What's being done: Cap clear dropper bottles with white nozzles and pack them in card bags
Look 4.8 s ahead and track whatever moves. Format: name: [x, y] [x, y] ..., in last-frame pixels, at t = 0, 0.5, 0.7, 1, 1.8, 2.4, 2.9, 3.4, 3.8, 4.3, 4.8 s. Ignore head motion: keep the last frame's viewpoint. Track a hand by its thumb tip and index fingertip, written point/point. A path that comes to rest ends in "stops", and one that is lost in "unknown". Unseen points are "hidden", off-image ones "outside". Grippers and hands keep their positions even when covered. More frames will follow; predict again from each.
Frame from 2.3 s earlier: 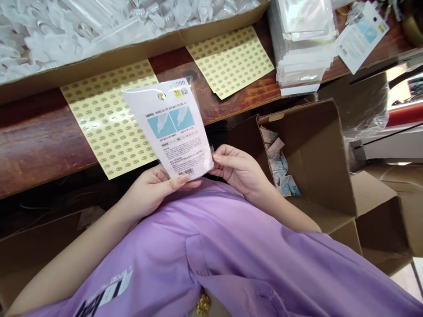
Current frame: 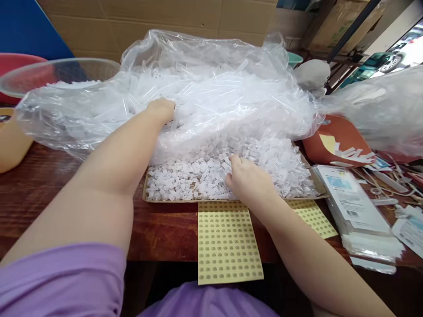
clear dropper bottle: hidden [182, 128] [204, 216] [196, 240] [171, 249] [187, 286] [181, 287] [174, 291] [170, 260] [175, 254] [174, 253]
clear dropper bottle: hidden [240, 166] [219, 215] [207, 238] [180, 255] [190, 311] [181, 312] outside [179, 265] [184, 256] [184, 256]
white nozzle: hidden hidden hidden hidden hidden [205, 270] [199, 272] [192, 275] [178, 238] [181, 231] [180, 231]
left hand: [179, 111]/[176, 110] [195, 142]/[195, 132] [219, 229]/[220, 213] [212, 249]/[213, 243] [188, 254]/[194, 259] [198, 295]/outside [193, 290]/outside [190, 296]/outside [185, 262]/[183, 275] [190, 256]/[189, 262] [190, 254]/[188, 262]
right hand: [234, 173]/[229, 165] [238, 169]/[232, 147] [224, 207]/[219, 184] [202, 230]/[202, 211] [193, 171]/[190, 167] [220, 266]/[196, 264] [220, 258]/[199, 277] [200, 276]/[183, 270] [197, 184]/[195, 180] [196, 182]/[192, 182] [195, 178]/[189, 178]

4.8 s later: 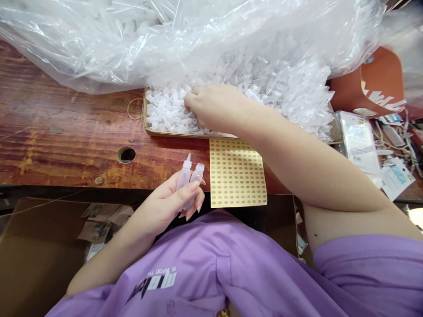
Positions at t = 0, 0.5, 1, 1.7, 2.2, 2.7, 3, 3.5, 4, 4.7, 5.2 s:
clear dropper bottle: [183, 181] [194, 189] [226, 205] [238, 202] [228, 204] [222, 204] [220, 206] [238, 217] [250, 227] [247, 220] [243, 216]
clear dropper bottle: [194, 184] [206, 194] [238, 210] [248, 209] [239, 211] [234, 212] [232, 216] [247, 233] [260, 246] [256, 237] [252, 234]
white nozzle: [188, 162] [205, 171] [237, 192] [249, 188] [238, 190] [233, 189] [230, 192] [252, 208] [264, 220] [260, 212] [254, 207]
white nozzle: hidden [217, 180] [249, 202] [266, 200] [249, 201] [244, 202] [242, 205] [263, 229] [275, 244] [271, 234] [267, 229]
clear pointed cap: hidden hidden hidden hidden hidden hidden hidden [269, 196] [271, 215] [265, 208] [261, 203]
left hand: [203, 181]/[197, 190] [214, 196]/[212, 201] [247, 214]/[234, 224] [257, 211]/[246, 227] [250, 209]/[236, 227] [246, 208]/[229, 223] [245, 211]/[227, 225] [260, 227]/[237, 245] [272, 238]/[246, 251] [270, 233]/[244, 242] [268, 229]/[239, 240]
right hand: [202, 107]/[191, 111] [232, 170]/[218, 179] [257, 197]/[253, 202] [279, 199]/[271, 196] [294, 107]/[282, 104] [268, 114]/[258, 110] [265, 110]/[268, 112] [275, 199]/[267, 192] [269, 217]/[271, 223] [269, 217]/[258, 214] [259, 216]/[247, 212]

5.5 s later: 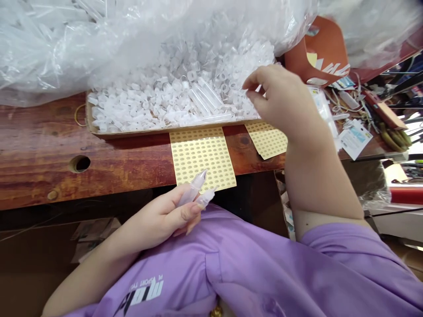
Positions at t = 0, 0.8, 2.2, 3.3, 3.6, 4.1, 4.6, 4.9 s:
clear dropper bottle: [188, 197] [191, 196] [235, 201] [285, 159] [320, 165] [361, 173] [293, 168] [293, 180]
clear dropper bottle: [199, 203] [203, 200] [244, 209] [295, 164] [329, 169] [370, 180] [305, 173] [306, 187]
white nozzle: [198, 181] [203, 181] [249, 194] [288, 143] [332, 148] [392, 163] [301, 149] [304, 162]
white nozzle: [209, 195] [214, 190] [256, 204] [299, 148] [341, 154] [399, 174] [317, 155] [323, 172]
clear pointed cap: [202, 175] [206, 176] [256, 191] [291, 136] [337, 142] [402, 160] [306, 141] [309, 155]
clear pointed cap: hidden [232, 130] [262, 203] [301, 141] [345, 149] [409, 172] [323, 149] [330, 168]
clear bag with printed card: [323, 107] [323, 107] [323, 107] [323, 107] [323, 107] [321, 117] [273, 148] [205, 134]
white adhesive backing strip: hidden hidden hidden hidden hidden [306, 155] [265, 213] [226, 194]
left hand: [206, 204]/[190, 219] [209, 203]/[200, 215] [255, 214]/[231, 217] unknown
right hand: [243, 101]/[236, 100] [233, 135]/[229, 124] [260, 220]/[252, 209] [287, 190]/[269, 181] [326, 172]/[292, 173] [350, 174]/[329, 171] [289, 185]/[269, 173] [274, 200]/[263, 197]

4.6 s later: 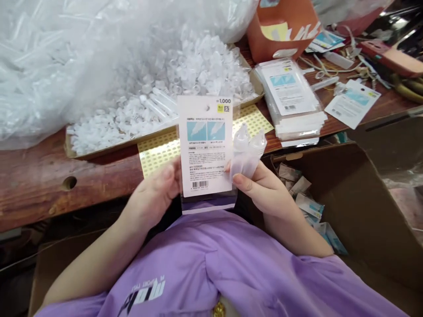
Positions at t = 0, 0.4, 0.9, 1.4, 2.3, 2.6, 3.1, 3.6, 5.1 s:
clear dropper bottle: [238, 160] [235, 173] [188, 208] [184, 204] hidden hidden hidden hidden hidden
clear dropper bottle: [250, 163] [246, 179] [196, 204] [192, 198] hidden hidden hidden hidden hidden
white nozzle: [241, 139] [241, 153] hidden hidden hidden hidden hidden hidden hidden
white nozzle: [258, 143] [257, 160] hidden hidden hidden hidden hidden hidden hidden
clear pointed cap: [243, 130] [243, 145] hidden hidden hidden hidden hidden hidden hidden
clear pointed cap: [261, 135] [261, 155] hidden hidden hidden hidden hidden hidden hidden
clear bag with printed card: [206, 145] [148, 143] [141, 146] [156, 158] [169, 169] [175, 170] [200, 180] [198, 170] [197, 164]
white adhesive backing strip: [208, 210] [181, 195] [180, 201] [186, 214] [195, 220] [190, 225] [210, 235] [206, 223] hidden
left hand: [181, 168]/[195, 154] [155, 162]/[165, 146] [145, 166]/[167, 154] [162, 175]/[176, 161] [181, 181]/[188, 164] [182, 183]/[191, 165] [204, 212]/[212, 193] [203, 207]/[207, 198] [201, 203]/[209, 198]
right hand: [230, 179]/[219, 168] [221, 195]/[212, 194] [184, 224]/[194, 223] [198, 226]/[198, 175] [190, 176]/[194, 166] [199, 202]/[185, 172] [217, 217]/[202, 186] [215, 205]/[202, 185] [199, 222]/[202, 221]

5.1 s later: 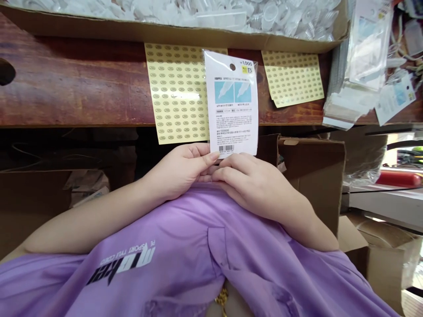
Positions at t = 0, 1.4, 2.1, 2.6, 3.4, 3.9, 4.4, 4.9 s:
clear bag with printed card: [232, 105] [224, 109] [235, 107] [231, 108] [235, 105] [241, 106] [233, 113] [226, 119]
left hand: [228, 156]/[235, 154] [221, 149]/[225, 148] [234, 155]/[237, 152] [228, 159]/[228, 158] [225, 166]/[226, 163] [227, 161]/[220, 161] [231, 160]/[229, 152] [227, 162]/[224, 157]
right hand: [216, 178]/[214, 178] outside [235, 189]/[228, 173] [225, 154]/[226, 156] [221, 144]/[227, 150] [218, 139]/[223, 142] [246, 174]/[251, 165] [246, 156]/[247, 161]

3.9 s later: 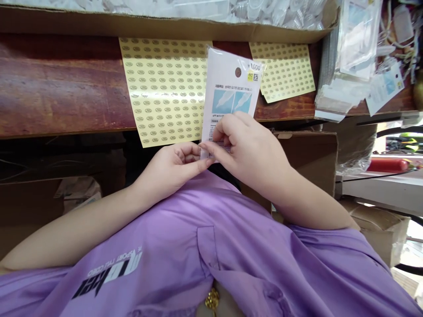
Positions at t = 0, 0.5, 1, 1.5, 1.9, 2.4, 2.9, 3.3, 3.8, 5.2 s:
clear bag with printed card: [231, 104] [223, 112] [217, 118] [221, 124] [229, 137] hidden hidden hidden hidden hidden
clear dropper bottle: [195, 3] [195, 3] [195, 3] [195, 3] [195, 3] [195, 3] [195, 3] [176, 22] hidden [37, 108]
left hand: [219, 163]/[212, 162] [224, 162]/[221, 152] [219, 164]/[217, 158] [211, 160]/[215, 162] [228, 176]/[231, 163] [200, 199]/[226, 184] unknown
right hand: [208, 141]/[214, 143] [240, 174]/[245, 165] [240, 155]/[241, 160] [255, 160]/[237, 158] [249, 167]/[246, 169] unknown

